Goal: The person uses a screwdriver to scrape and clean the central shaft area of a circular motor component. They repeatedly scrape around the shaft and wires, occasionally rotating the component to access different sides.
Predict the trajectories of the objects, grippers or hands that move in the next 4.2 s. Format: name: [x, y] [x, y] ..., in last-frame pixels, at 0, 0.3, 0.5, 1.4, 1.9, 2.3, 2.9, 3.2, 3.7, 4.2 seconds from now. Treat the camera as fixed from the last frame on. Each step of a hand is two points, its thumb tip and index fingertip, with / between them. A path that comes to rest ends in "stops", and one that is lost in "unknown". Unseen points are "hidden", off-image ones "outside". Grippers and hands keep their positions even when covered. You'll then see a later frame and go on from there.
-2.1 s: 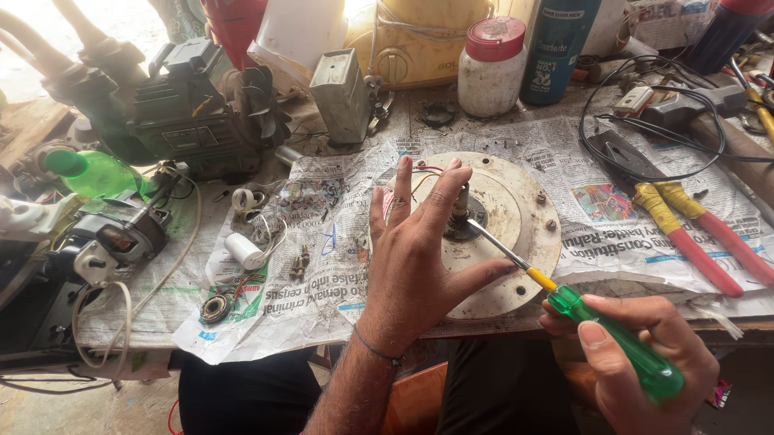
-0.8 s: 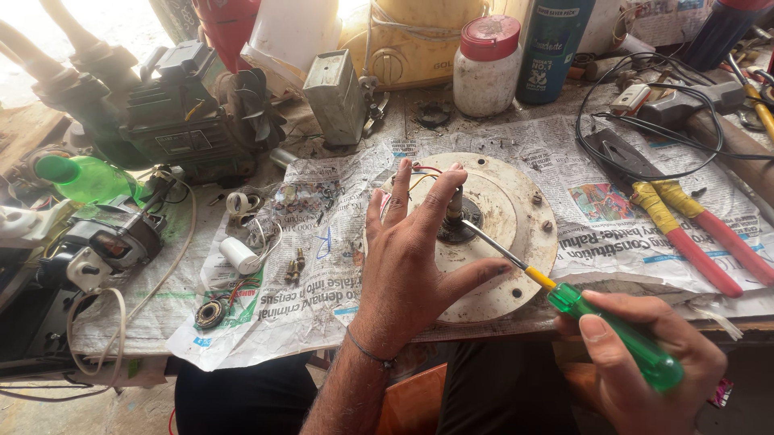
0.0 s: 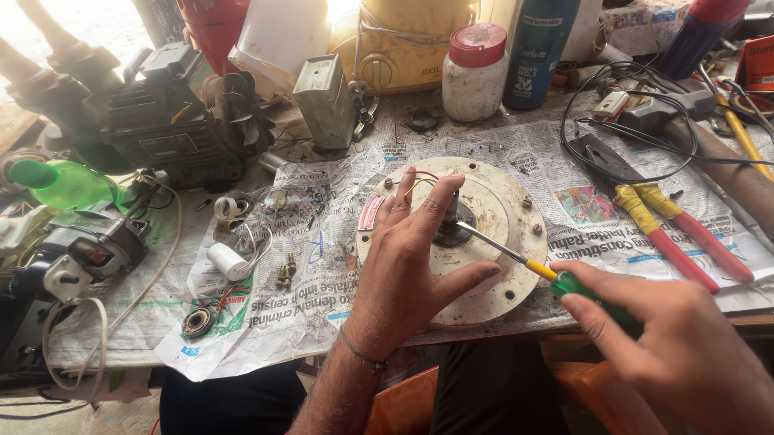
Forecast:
green-handled screwdriver: [564, 284] [561, 281] [543, 266] [557, 283] [556, 283] [555, 282] [554, 282] [555, 280] [549, 278] [553, 284]
left hand: [493, 272]/[451, 175] [491, 270]/[449, 174] [492, 268]/[448, 175] [494, 271]/[450, 177] [493, 271]/[450, 176] [493, 263]/[449, 177] [494, 255]/[448, 177] [493, 253]/[448, 176] [491, 256]/[451, 177] [491, 260]/[450, 178]
right hand: [561, 308]/[556, 263] [563, 309]/[557, 265] [563, 307]/[554, 261] [568, 303]/[571, 279] [569, 303]/[565, 273] [573, 300]/[565, 278] [571, 303]/[565, 279] [571, 302]/[565, 278] [556, 302]/[559, 263] [551, 311]/[555, 262]

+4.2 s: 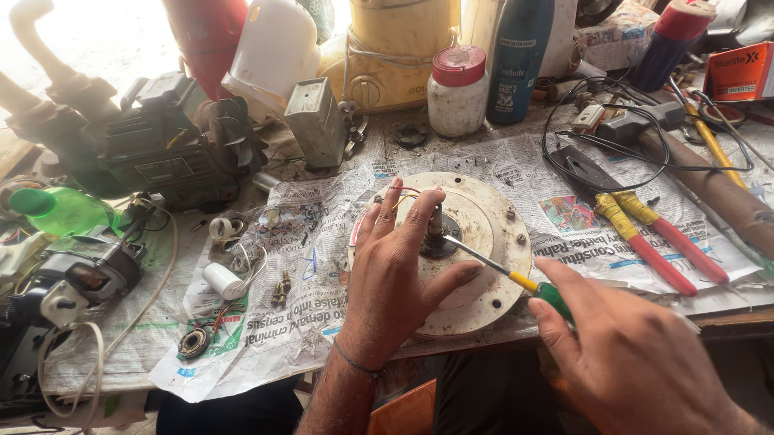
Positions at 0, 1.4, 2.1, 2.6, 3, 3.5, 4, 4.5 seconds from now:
right hand: [538, 316]/[540, 269] [544, 319]/[553, 292] [552, 309]/[557, 277] [550, 307]/[552, 277] [556, 310]/[566, 287] [543, 298]/[551, 259] [548, 300]/[559, 274] [560, 301]/[561, 274]

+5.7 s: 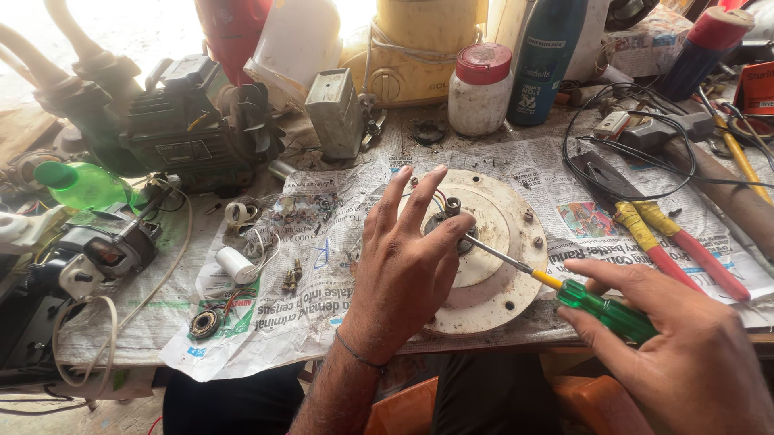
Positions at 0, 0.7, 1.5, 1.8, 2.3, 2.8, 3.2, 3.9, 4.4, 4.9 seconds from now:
green-handled screwdriver: [570, 290] [572, 292] [612, 230] [587, 224] [582, 224] [583, 225] [583, 226] [583, 226] [584, 226] [582, 235]
left hand: [453, 250]/[468, 222] [460, 250]/[467, 235] [428, 253]/[429, 246] [336, 253]/[342, 243] [325, 265]/[330, 259] [314, 246]/[318, 236] [303, 249]/[309, 237] [296, 277]/[305, 275] [299, 275]/[306, 265] [425, 277]/[400, 226]
right hand: [567, 307]/[571, 259] [573, 314]/[579, 260] [613, 253]/[616, 217] [594, 252]/[587, 228] [590, 251]/[589, 229] [591, 254]/[590, 231] [592, 255]/[590, 232] [592, 253]/[589, 233] [593, 254]/[590, 234] [572, 248]/[581, 227]

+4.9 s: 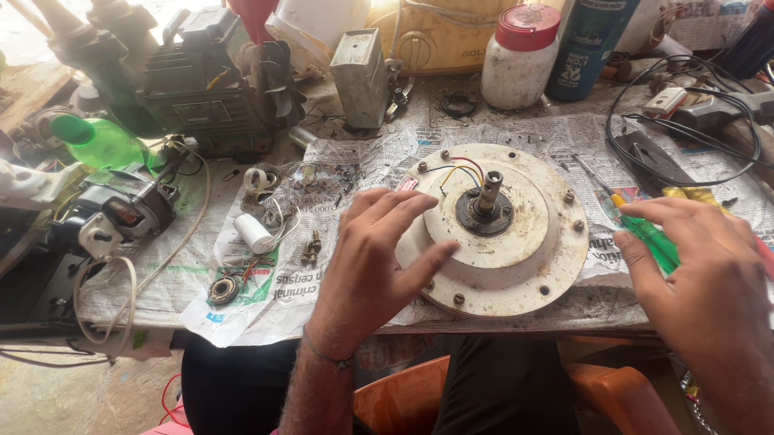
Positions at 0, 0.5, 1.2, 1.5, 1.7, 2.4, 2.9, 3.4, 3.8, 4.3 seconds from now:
green-handled screwdriver: [633, 220] [654, 235] stops
wooden-handled hammer: [759, 138] [759, 138] [759, 138] [759, 138] [759, 138] [759, 138] [759, 138] [759, 138] [759, 138] outside
left hand: [456, 256]/[431, 200] [478, 324]/[421, 165] [480, 325]/[415, 167] [480, 325]/[415, 167] [480, 326]/[416, 167] [476, 336]/[430, 168] [476, 323]/[413, 158] [471, 319]/[395, 156] [473, 333]/[414, 160] [469, 256]/[420, 170]
right hand: [616, 234]/[628, 211] [507, 214]/[520, 179] [501, 190]/[485, 172] [505, 191]/[486, 169] [540, 184]/[521, 159] [595, 266]/[605, 209] [574, 293]/[572, 172] [570, 290]/[572, 193] [578, 285]/[575, 189] [761, 194]/[772, 163]

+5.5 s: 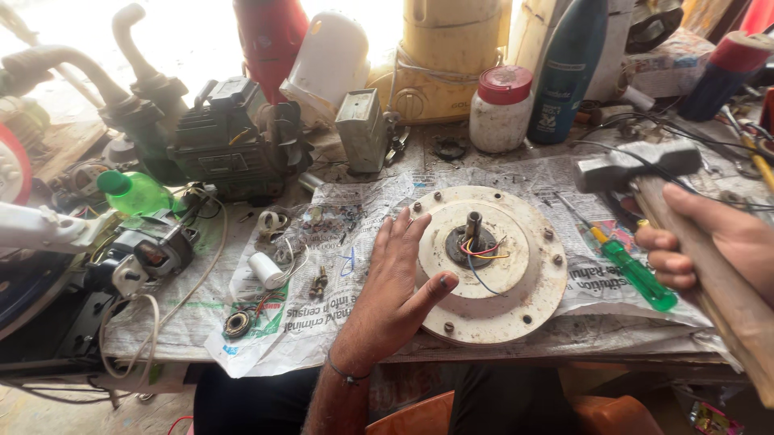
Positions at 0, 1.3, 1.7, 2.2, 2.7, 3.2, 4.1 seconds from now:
green-handled screwdriver: [617, 254] [617, 254] [617, 254] [617, 254] [617, 254] [629, 255] [649, 258]
wooden-handled hammer: [695, 248] [663, 251] [660, 263] [643, 269] [655, 236] stops
left hand: [454, 275]/[422, 218] [441, 264]/[423, 217] [435, 277]/[420, 209] [430, 272]/[428, 199] [430, 275]/[431, 203] [464, 304]/[420, 201] [482, 345]/[424, 210]
right hand: [681, 193]/[651, 225] [666, 230]/[602, 244] [659, 237]/[579, 234] [605, 270]/[606, 240] [620, 235]/[629, 185] [577, 287]/[573, 237] [637, 266]/[660, 250]

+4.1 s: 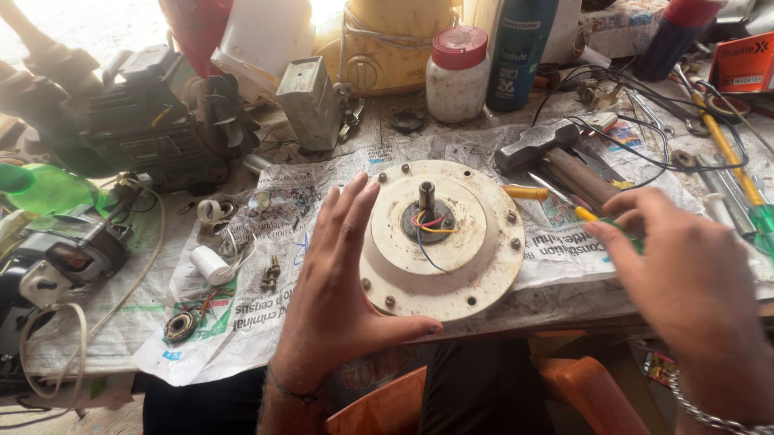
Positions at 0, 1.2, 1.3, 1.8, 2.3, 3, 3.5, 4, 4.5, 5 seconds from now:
green-handled screwdriver: [601, 224] [592, 218] [570, 207] [556, 206] [533, 253] stops
small yellow tester screwdriver: [521, 192] [521, 192] [521, 192] [521, 192] [521, 192] [522, 209] [502, 239] [474, 238] [452, 209] [467, 214]
left hand: [438, 328]/[367, 187] [410, 339]/[340, 188] [409, 340]/[339, 191] [440, 342]/[360, 191] [356, 301]/[270, 189] [422, 222]/[394, 153] [429, 206]/[426, 191] [430, 207]/[425, 192] [430, 207]/[427, 192] [413, 233]/[423, 179]
right hand: [593, 231]/[615, 213] [583, 233]/[579, 203] [567, 228]/[563, 198] [563, 238]/[558, 210] [578, 219]/[584, 194] [525, 218]/[516, 186] [506, 250]/[503, 215] [460, 235]/[474, 222] [459, 201]/[471, 195] [476, 212]/[484, 205]

